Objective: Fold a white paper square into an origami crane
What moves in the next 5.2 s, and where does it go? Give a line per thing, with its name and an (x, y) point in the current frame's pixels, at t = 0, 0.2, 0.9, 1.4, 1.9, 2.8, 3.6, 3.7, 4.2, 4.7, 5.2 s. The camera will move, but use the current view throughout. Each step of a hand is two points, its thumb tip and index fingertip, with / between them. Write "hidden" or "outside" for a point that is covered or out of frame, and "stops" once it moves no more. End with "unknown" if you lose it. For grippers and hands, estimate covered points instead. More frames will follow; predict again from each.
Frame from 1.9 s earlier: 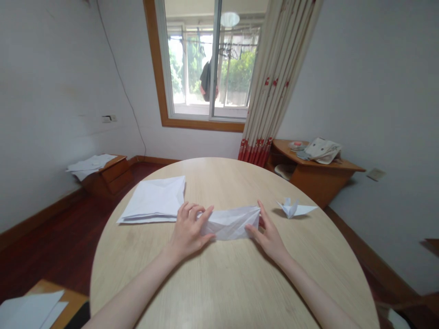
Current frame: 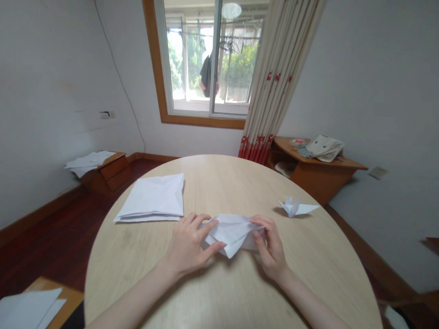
white paper sheet being folded: (233, 234) (232, 236) (233, 235) (234, 231) (233, 230) (233, 239) (230, 239) (231, 239) (231, 243) (223, 262) (222, 272)
left hand: (223, 241)/(220, 222) (225, 247)/(220, 225) (211, 252)/(225, 226) (202, 239)/(223, 226) (211, 232)/(209, 209) (214, 237)/(225, 231) (222, 241)/(216, 226) (224, 243)/(217, 226) (220, 230)/(216, 239) (214, 227)/(209, 240) (218, 234)/(219, 244)
right hand: (257, 232)/(250, 223) (256, 236)/(248, 226) (256, 231)/(251, 221) (254, 228)/(252, 216) (255, 230)/(256, 209) (250, 245)/(236, 227) (245, 242)/(237, 226) (246, 242)/(237, 228) (243, 237)/(244, 218) (236, 243)/(232, 236) (228, 257)/(228, 251)

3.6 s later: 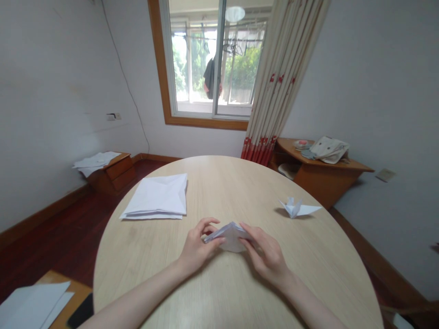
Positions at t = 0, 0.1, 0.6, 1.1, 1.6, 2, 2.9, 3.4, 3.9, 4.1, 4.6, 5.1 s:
white paper sheet being folded: (231, 237) (232, 237) (232, 241) (225, 259) (224, 269) (229, 240) (222, 260) (224, 249) (230, 237) (229, 238) (228, 238) (228, 242)
left hand: (224, 238)/(218, 224) (226, 241)/(219, 225) (221, 228)/(218, 237) (216, 225)/(211, 238) (220, 233)/(221, 242) (216, 224)/(212, 230) (218, 225)/(214, 232) (214, 226)/(214, 230) (219, 238)/(225, 223) (226, 254)/(228, 225) (226, 257)/(226, 222) (218, 244)/(225, 223)
right hand: (246, 240)/(238, 224) (247, 240)/(238, 226) (244, 236)/(246, 217) (237, 241)/(233, 235) (230, 255)/(229, 250) (240, 233)/(242, 235) (235, 241)/(232, 237) (236, 236)/(233, 230) (243, 229)/(239, 225) (238, 235)/(232, 224) (231, 258)/(229, 221) (237, 241)/(229, 224)

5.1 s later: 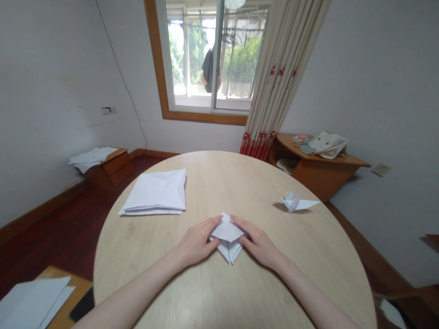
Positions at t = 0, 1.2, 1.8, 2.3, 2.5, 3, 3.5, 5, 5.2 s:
left hand: (218, 238)/(225, 218) (216, 228)/(224, 221) (220, 232)/(225, 228) (222, 233)/(223, 234) (222, 232)/(220, 232) (220, 229)/(217, 230) (218, 229)/(221, 225) (221, 240)/(219, 237) (220, 239)/(220, 236)
right hand: (236, 236)/(228, 219) (242, 228)/(233, 218) (237, 232)/(227, 226) (235, 234)/(232, 238) (236, 233)/(233, 238) (238, 232)/(235, 238) (248, 241)/(239, 246) (239, 237)/(232, 237) (237, 237)/(231, 237)

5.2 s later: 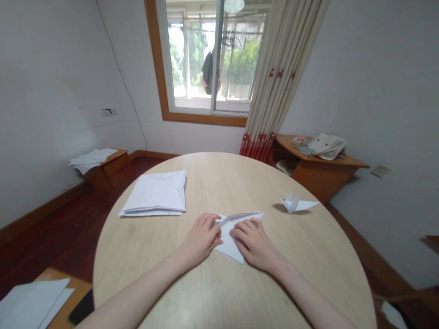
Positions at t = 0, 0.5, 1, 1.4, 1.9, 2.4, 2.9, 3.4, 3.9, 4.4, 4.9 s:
left hand: (220, 241)/(220, 237) (220, 238)/(226, 238) (221, 238)/(230, 239) (213, 236)/(230, 235) (213, 232)/(223, 233) (215, 235)/(220, 238) (218, 233)/(223, 230) (217, 235)/(227, 220) (221, 239)/(225, 227) (224, 244)/(226, 227) (224, 244)/(229, 229)
right hand: (236, 238)/(231, 239) (238, 237)/(230, 236) (239, 236)/(230, 232) (236, 234)/(230, 232) (232, 240)/(227, 236) (232, 238)/(230, 239) (238, 234)/(231, 235) (236, 233)/(227, 215) (234, 235)/(224, 221) stops

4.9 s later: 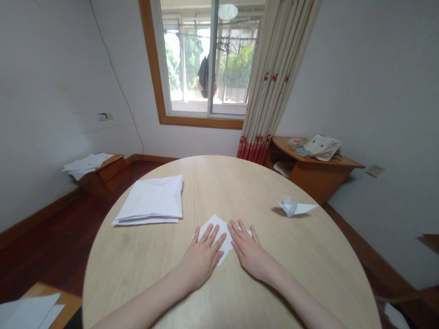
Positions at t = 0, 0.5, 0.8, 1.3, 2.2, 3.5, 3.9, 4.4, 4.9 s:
white paper sheet being folded: (225, 239) (224, 237) (224, 238) (224, 240) (221, 245) stops
left hand: (222, 251)/(227, 235) (222, 253)/(227, 235) (222, 254)/(227, 236) (221, 253)/(229, 245) (219, 244)/(221, 249) (217, 244)/(217, 244) (211, 245)/(217, 245) (213, 244)/(223, 245) (220, 254)/(228, 248)
right hand: (233, 241)/(225, 225) (233, 241)/(225, 225) (232, 242)/(226, 225) (234, 243)/(223, 235) (229, 243)/(227, 248) (230, 243)/(231, 243) (234, 245)/(232, 244) (236, 245)/(229, 243) (234, 246)/(220, 235)

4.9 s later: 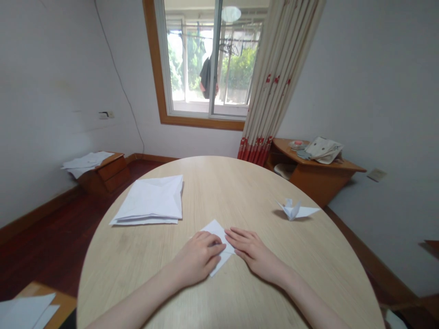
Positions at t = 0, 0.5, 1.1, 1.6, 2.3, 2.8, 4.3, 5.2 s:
white paper sheet being folded: (222, 246) (220, 239) (221, 244) (220, 242) (226, 238) (227, 238) (229, 245) (230, 246)
left hand: (220, 257)/(228, 251) (221, 252)/(226, 247) (223, 258)/(218, 238) (215, 249)/(219, 244) (214, 248)/(223, 246) (214, 246)/(224, 246) (223, 253)/(227, 252) (221, 256)/(229, 256)
right hand: (234, 249)/(221, 238) (235, 251)/(223, 243) (234, 255)/(226, 252) (233, 254)/(223, 254) (239, 247)/(225, 248) (234, 251)/(224, 252) (232, 245)/(232, 250) (233, 246)/(233, 241)

